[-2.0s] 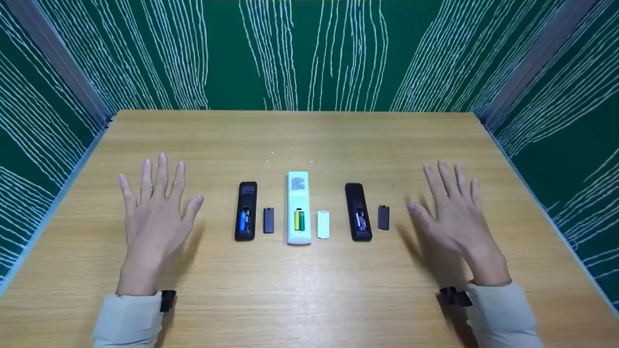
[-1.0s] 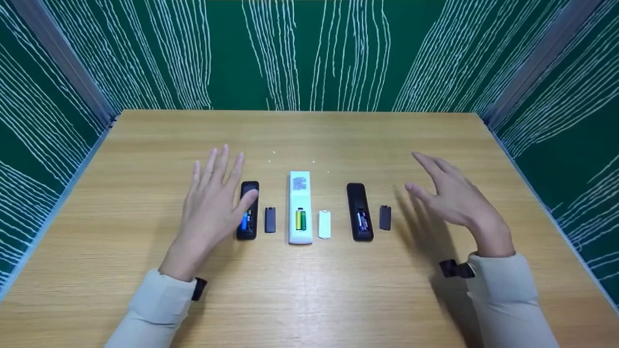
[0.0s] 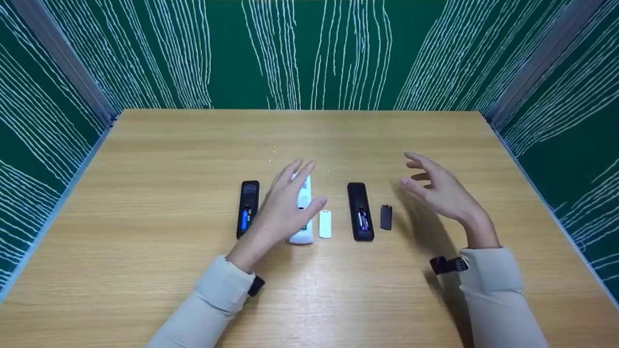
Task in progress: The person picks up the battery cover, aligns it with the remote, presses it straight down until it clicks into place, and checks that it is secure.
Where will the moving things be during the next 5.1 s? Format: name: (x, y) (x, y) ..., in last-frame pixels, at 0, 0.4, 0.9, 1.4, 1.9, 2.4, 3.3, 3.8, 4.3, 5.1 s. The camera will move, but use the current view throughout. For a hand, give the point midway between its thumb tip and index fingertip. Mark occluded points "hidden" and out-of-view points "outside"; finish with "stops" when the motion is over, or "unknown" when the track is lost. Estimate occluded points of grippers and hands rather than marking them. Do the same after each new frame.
left hand: (333, 176) (351, 184) (368, 192) (376, 199) (380, 204) (380, 208) (373, 215) stops
right hand: (414, 163) (411, 166) (408, 171) (404, 177) (401, 182) (398, 187) (395, 192) (393, 196) (395, 201) (397, 205)

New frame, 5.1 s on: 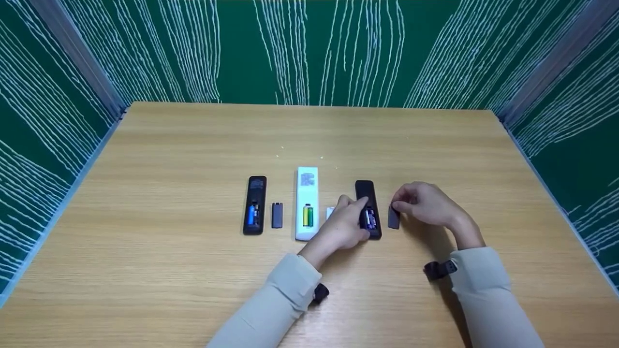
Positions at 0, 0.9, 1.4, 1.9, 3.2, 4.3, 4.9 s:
black battery cover: (394, 217) (394, 216) (394, 216) (394, 215) (388, 205) (376, 213) (374, 214)
right hand: (406, 204) (407, 205) (407, 203) (406, 202) (401, 191) (389, 198) (386, 199)

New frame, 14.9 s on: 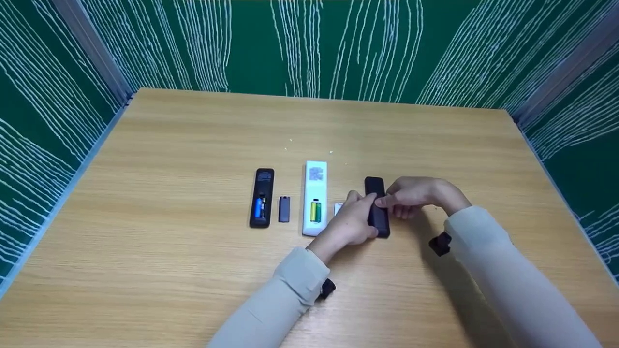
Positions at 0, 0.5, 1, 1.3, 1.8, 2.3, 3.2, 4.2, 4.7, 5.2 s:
right hand: (396, 208) (396, 207) (397, 207) (399, 207) (400, 207) (400, 210) (402, 217) (402, 220) (401, 214) (400, 210)

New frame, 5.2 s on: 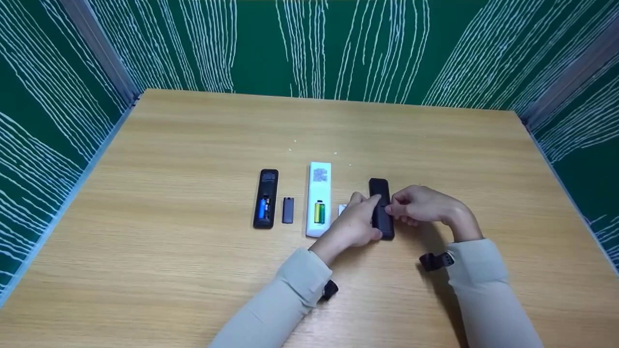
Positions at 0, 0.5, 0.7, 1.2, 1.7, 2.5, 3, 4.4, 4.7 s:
right hand: (405, 213) (405, 215) (406, 218) (409, 223) (409, 225) (406, 215) (407, 212) (394, 182) (388, 179)

